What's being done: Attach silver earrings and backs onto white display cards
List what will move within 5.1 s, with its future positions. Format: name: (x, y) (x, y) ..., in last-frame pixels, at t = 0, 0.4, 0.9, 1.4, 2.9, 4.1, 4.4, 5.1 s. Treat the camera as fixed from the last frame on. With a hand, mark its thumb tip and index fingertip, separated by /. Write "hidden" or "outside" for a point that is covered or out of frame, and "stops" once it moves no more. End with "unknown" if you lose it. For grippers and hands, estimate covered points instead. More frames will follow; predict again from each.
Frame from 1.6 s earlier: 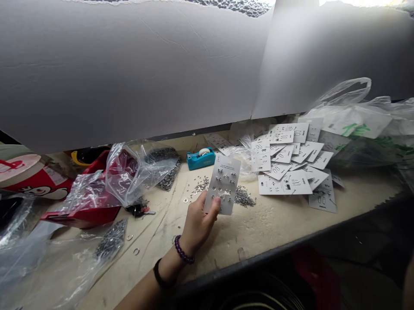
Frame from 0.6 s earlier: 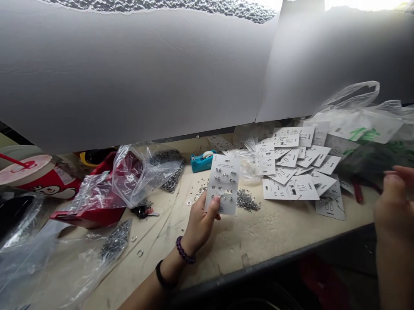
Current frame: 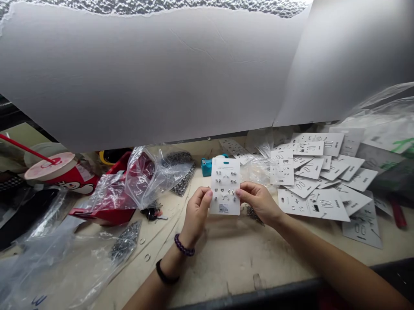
white display card with silver earrings: (226, 186) (228, 191) (229, 191) (228, 193) (214, 187) (225, 202) (225, 192) (231, 185)
left hand: (211, 192)/(215, 197) (217, 193)/(217, 200) (218, 195)/(219, 199) (219, 194)/(231, 193) (197, 185)/(215, 177) (223, 199)/(220, 183) (217, 195)/(217, 185) (224, 201)/(218, 183)
right hand: (235, 190)/(234, 194) (239, 194)/(240, 198) (240, 193)/(241, 199) (239, 195)/(238, 199) (241, 211)/(239, 214) (234, 217)/(234, 211) (238, 203)/(234, 203) (240, 200)/(235, 193)

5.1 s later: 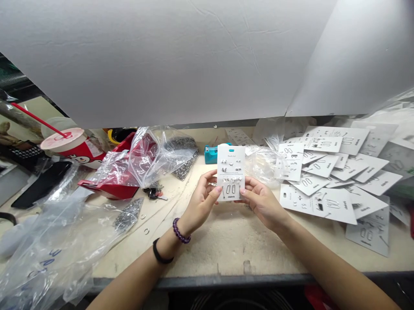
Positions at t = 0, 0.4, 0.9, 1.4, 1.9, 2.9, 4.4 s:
left hand: (222, 187)/(218, 170) (226, 193)/(219, 172) (231, 199)/(226, 177) (230, 196)/(223, 175) (231, 197)/(224, 178) stops
right hand: (239, 188)/(235, 181) (237, 192)/(235, 180) (233, 194)/(238, 179) stops

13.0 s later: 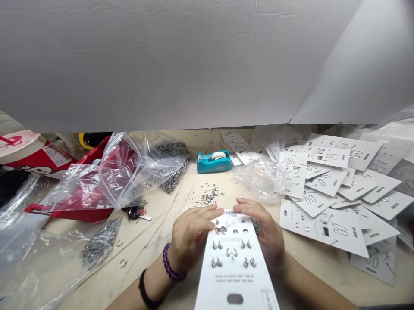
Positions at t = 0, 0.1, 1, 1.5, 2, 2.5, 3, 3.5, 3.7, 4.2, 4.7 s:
white display card with silver earrings: (234, 263) (231, 250) (214, 196) (218, 203) (232, 251) (230, 236) (230, 236) (230, 236) (230, 236) (230, 236) (234, 233)
small piece of clear tape: hidden hidden hidden hidden hidden hidden hidden hidden (188, 158) (229, 180) (233, 198)
left hand: (218, 231)/(218, 227) (219, 232)/(219, 223) (194, 205)/(228, 209) (192, 208)/(229, 214) (227, 253)/(244, 253) (200, 156)/(203, 156) (201, 157)/(199, 155) (194, 159)/(191, 158) (192, 153)/(189, 152) (225, 178)/(226, 183) (234, 225)/(227, 210)
right hand: (238, 227)/(242, 212) (240, 226)/(241, 213) (234, 269)/(221, 241) (251, 213)/(242, 209) (252, 177)/(245, 172) (223, 169)/(215, 155) (222, 168)/(212, 151) (223, 169)/(212, 149) (223, 169)/(211, 150) (230, 182)/(229, 183) (251, 218)/(251, 219)

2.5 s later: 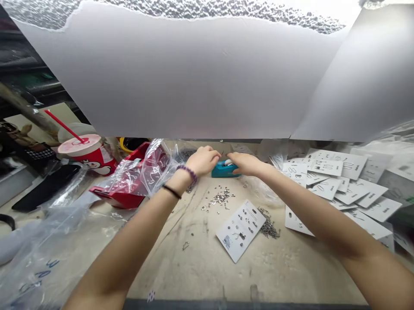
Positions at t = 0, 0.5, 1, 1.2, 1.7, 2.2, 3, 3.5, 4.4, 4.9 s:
white display card with silver earrings: (241, 231) (241, 231) (241, 231) (241, 231) (241, 231) (244, 228) (243, 231) (244, 241) stops
small piece of clear tape: hidden hidden hidden (206, 162) (242, 176) (245, 192) (249, 216) (249, 220) hidden hidden
left hand: (218, 159)/(219, 160) (217, 161)/(214, 161) (211, 163)/(207, 163) (210, 157)/(206, 158) (240, 173)/(239, 180) (245, 216)/(238, 206) (248, 221)/(246, 219) (249, 223)/(246, 228) (248, 226)/(245, 229) (248, 226)/(244, 210)
right hand: (234, 173)/(228, 161) (234, 172)/(225, 158) (234, 173)/(225, 156) (234, 173)/(225, 156) (244, 176)/(242, 179) (260, 209)/(260, 212) (252, 217)/(251, 220) (252, 219)/(255, 225) (252, 220)/(259, 224) (251, 221)/(250, 205)

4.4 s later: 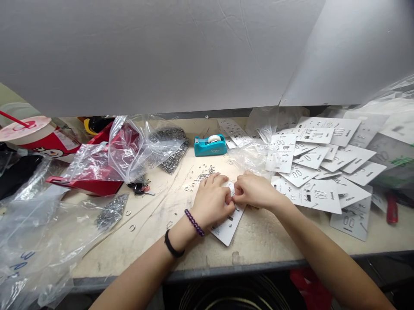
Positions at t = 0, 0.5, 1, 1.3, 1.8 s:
white display card with silver earrings: (230, 215) (230, 212) (229, 214) (231, 209) (228, 195)
left hand: (231, 202)/(228, 205) (230, 202)/(228, 187) (230, 201)/(225, 185) (230, 200)/(230, 183) (231, 193)/(229, 187)
right hand: (235, 196)/(242, 199) (234, 197)/(234, 182) (235, 197)/(229, 178) (235, 195)/(231, 184) (233, 183)/(230, 179)

